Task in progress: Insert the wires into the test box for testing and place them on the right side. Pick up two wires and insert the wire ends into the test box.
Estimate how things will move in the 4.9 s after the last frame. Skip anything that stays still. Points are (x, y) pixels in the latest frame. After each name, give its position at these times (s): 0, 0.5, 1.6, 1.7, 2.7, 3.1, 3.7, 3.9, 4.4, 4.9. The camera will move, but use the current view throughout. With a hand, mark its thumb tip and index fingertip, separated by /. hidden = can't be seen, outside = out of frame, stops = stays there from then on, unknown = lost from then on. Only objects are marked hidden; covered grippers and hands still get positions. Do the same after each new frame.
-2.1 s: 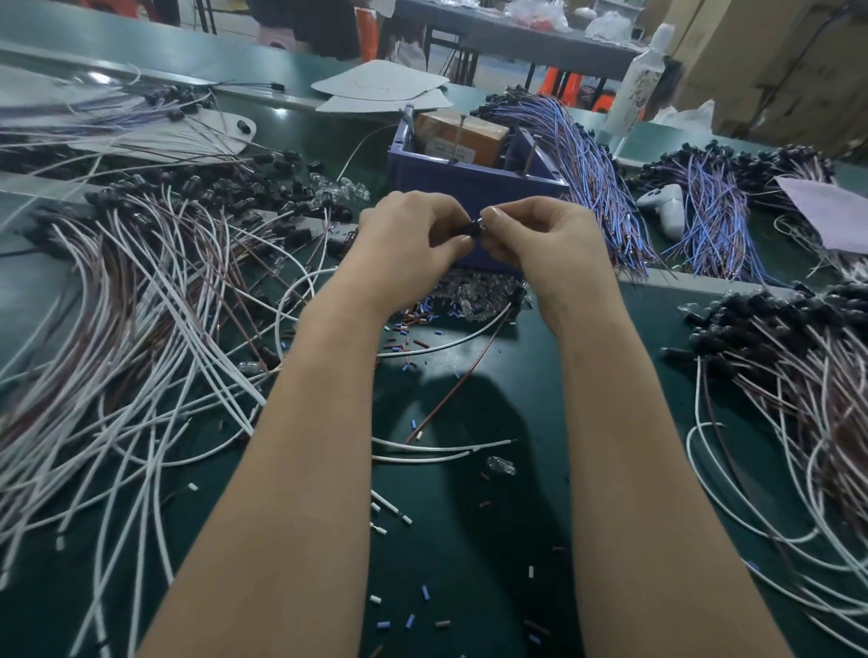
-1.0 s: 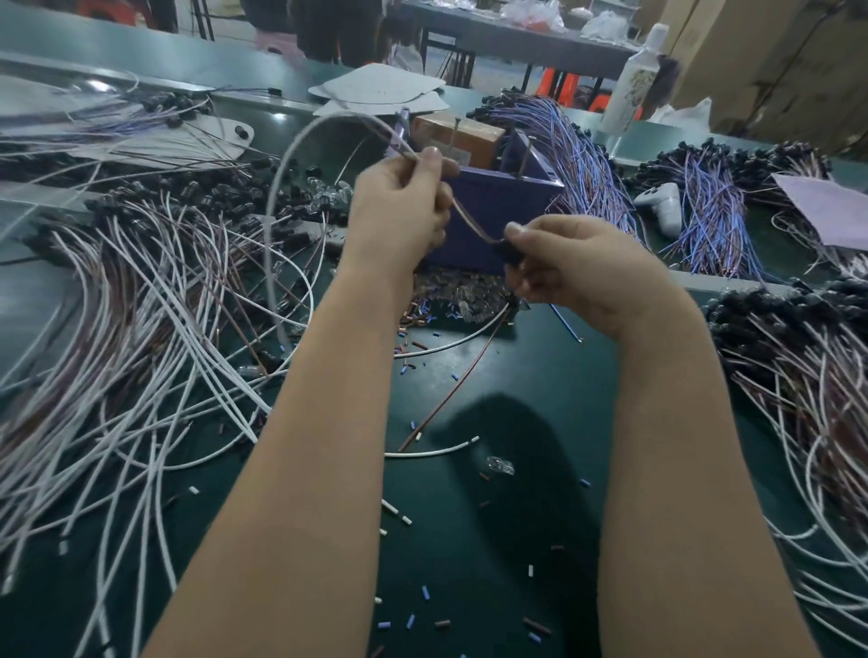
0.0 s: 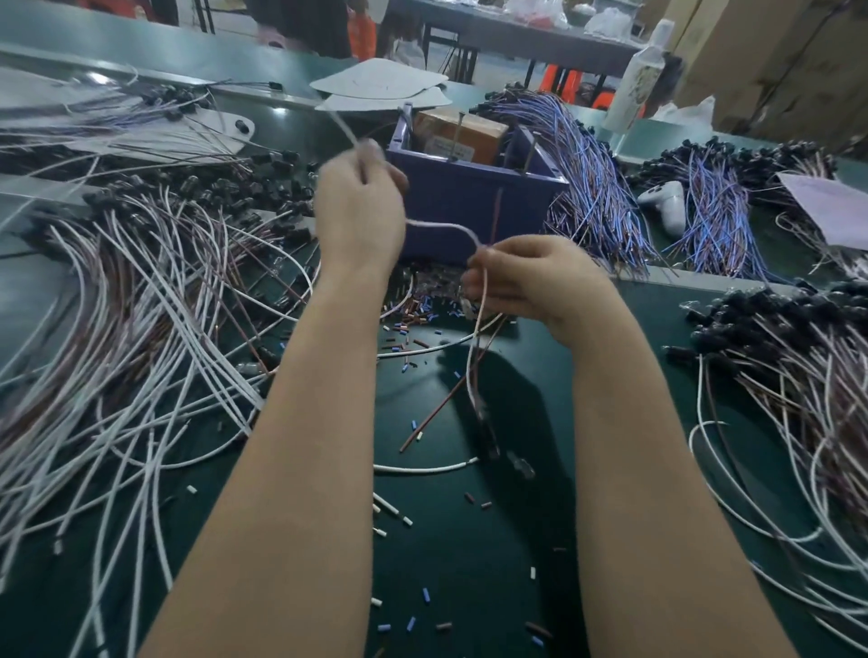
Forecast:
white and brown wire pair with black socket: (483, 292) (482, 301) (488, 299) (488, 299) (562, 272) (712, 335) outside hidden hidden hidden
left hand: (366, 139)/(406, 182) (442, 220)/(449, 269) (453, 222)/(460, 278) (457, 223)/(462, 280) (550, 256)/(547, 288) unknown
right hand: (476, 255)/(469, 266) (519, 231)/(508, 223) (526, 221)/(524, 206) (527, 222)/(521, 203) (674, 208)/(640, 211) unknown

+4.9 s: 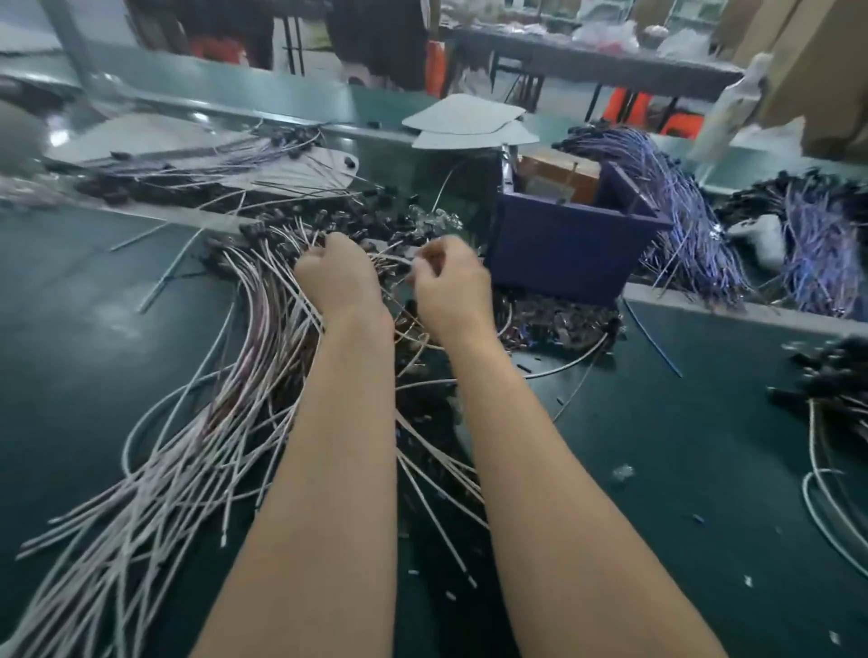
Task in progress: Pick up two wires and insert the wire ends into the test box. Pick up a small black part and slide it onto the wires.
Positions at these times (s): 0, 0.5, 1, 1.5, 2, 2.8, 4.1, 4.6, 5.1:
white and brown wire pair with black socket: (391, 259) (437, 285) (485, 300) (608, 276) (618, 280) (611, 233) (591, 308) (568, 348) (566, 360)
left hand: (344, 248)/(354, 248) (422, 252)/(430, 258) (463, 215)/(484, 218) (594, 304)/(564, 282) (606, 262)/(598, 293) (518, 189)/(528, 233) (605, 256)/(586, 241) (550, 239)/(554, 247) (571, 253)/(567, 259)
right hand: (419, 258)/(412, 255) (433, 295)/(432, 320) (509, 319)/(497, 334) (649, 240)/(624, 248) (644, 228)/(640, 257) (639, 240)/(615, 267) (571, 282)/(573, 303) (553, 286)/(552, 310) (586, 246)/(584, 253)

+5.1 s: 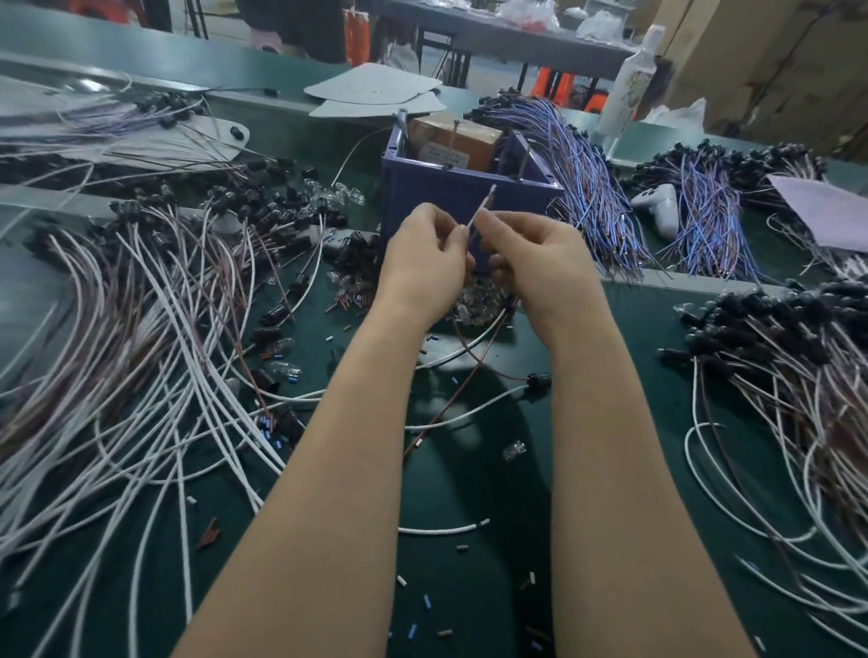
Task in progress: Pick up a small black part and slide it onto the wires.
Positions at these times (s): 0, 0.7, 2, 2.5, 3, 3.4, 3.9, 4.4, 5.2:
white and brown wire pair with black socket: (464, 339) (459, 349) (487, 348) (498, 352) (504, 348) (472, 366) (510, 300) (470, 251) (483, 223)
left hand: (461, 223)/(459, 231) (488, 247)/(494, 266) (421, 190)/(428, 199) (435, 192)/(443, 198) (441, 189)/(441, 189) (548, 290)/(534, 281) (521, 309)/(516, 304) (467, 248)/(473, 234) (475, 223)/(482, 229)
right hand: (474, 215)/(473, 223) (538, 220)/(527, 227) (490, 258)/(481, 271) (499, 250)/(485, 261) (503, 253)/(490, 261) (557, 313)/(537, 316) (515, 296)/(517, 306) (484, 275)/(468, 258) (483, 215)/(486, 211)

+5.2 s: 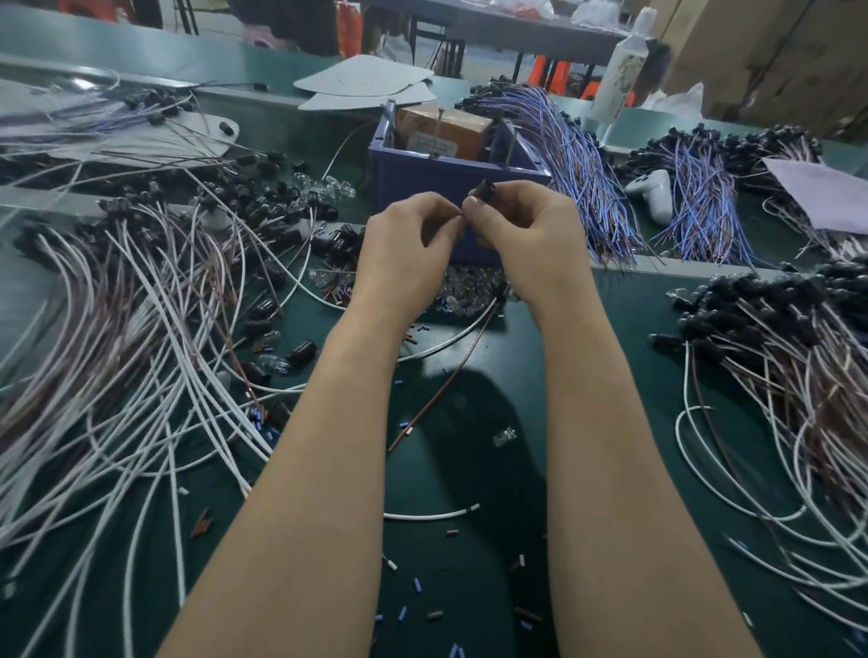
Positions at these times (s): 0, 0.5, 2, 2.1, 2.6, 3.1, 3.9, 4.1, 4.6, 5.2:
left hand: (457, 214)/(464, 219) (469, 224)/(472, 229) (483, 212)/(480, 185) (480, 214)/(477, 196) (461, 204)/(474, 176) (470, 225)/(479, 206) stops
right hand: (464, 206)/(467, 201) (469, 200)/(472, 195) (484, 220)/(470, 196) (484, 226)/(463, 196) (458, 228)/(462, 223) (464, 235)/(461, 241) (472, 236)/(469, 244) (473, 238)/(468, 245) (473, 239)/(468, 245) (465, 241)/(460, 244)

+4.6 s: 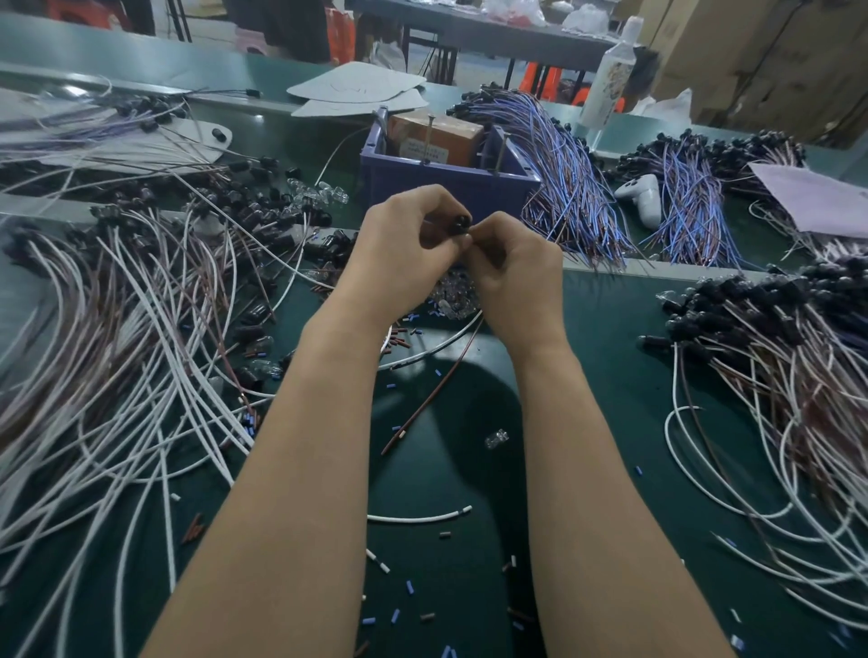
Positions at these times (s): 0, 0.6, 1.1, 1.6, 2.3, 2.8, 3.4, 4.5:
white and brown wire pair with black socket: (461, 229) (461, 224) (462, 228) (467, 230) (460, 210) (434, 205) (437, 211) (435, 213)
small clear bulb: hidden hidden hidden hidden hidden hidden (471, 297) (465, 206)
left hand: (461, 238)/(468, 222) (464, 233)/(469, 216) (468, 238)/(474, 221) (472, 242)/(484, 224) (463, 223)/(475, 200) (439, 218)/(450, 199) (442, 222)/(453, 205) (437, 228)/(450, 210)
right hand: (465, 243)/(460, 249) (457, 244)/(452, 248) (461, 241)/(457, 254) (468, 244)/(470, 259) (452, 240)/(449, 239) (487, 295)/(467, 290) (475, 291)/(469, 292) (474, 211)/(472, 197)

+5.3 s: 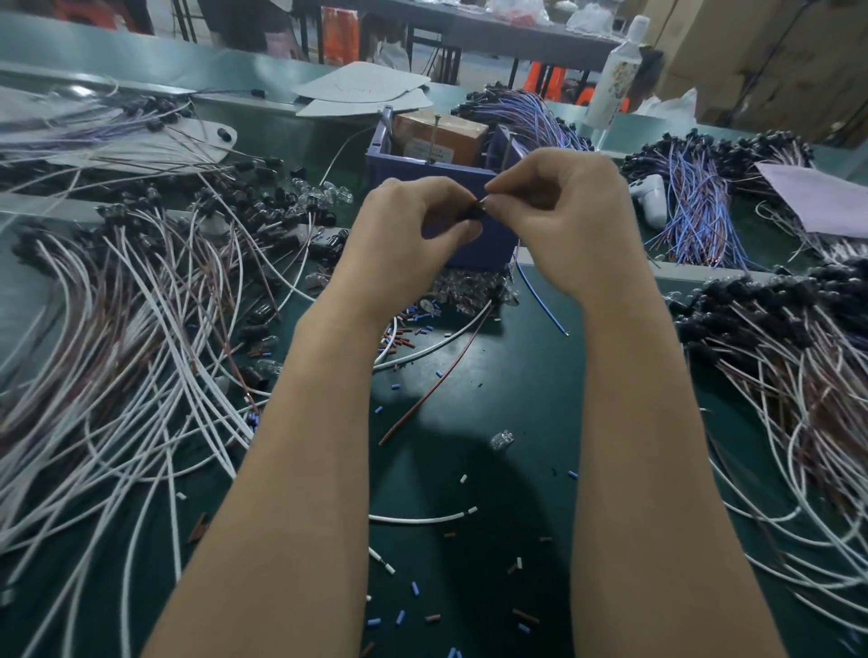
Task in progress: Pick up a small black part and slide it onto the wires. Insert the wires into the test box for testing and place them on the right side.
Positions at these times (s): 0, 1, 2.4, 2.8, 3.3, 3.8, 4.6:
white and brown wire pair with black socket: (469, 213) (474, 218) (464, 289) (439, 331) (460, 329) (448, 338) (450, 340)
left hand: (477, 224)/(481, 209) (479, 221)/(481, 213) (470, 295)/(455, 314) (414, 182)/(431, 192) (400, 242)/(414, 276) (383, 231)/(403, 259) (398, 231)/(417, 254)
right hand: (490, 197)/(483, 188) (477, 203)/(482, 207) (477, 228)/(460, 234) (430, 317)/(423, 331) (477, 255)/(466, 251) (487, 224)/(483, 228) (499, 221)/(496, 209)

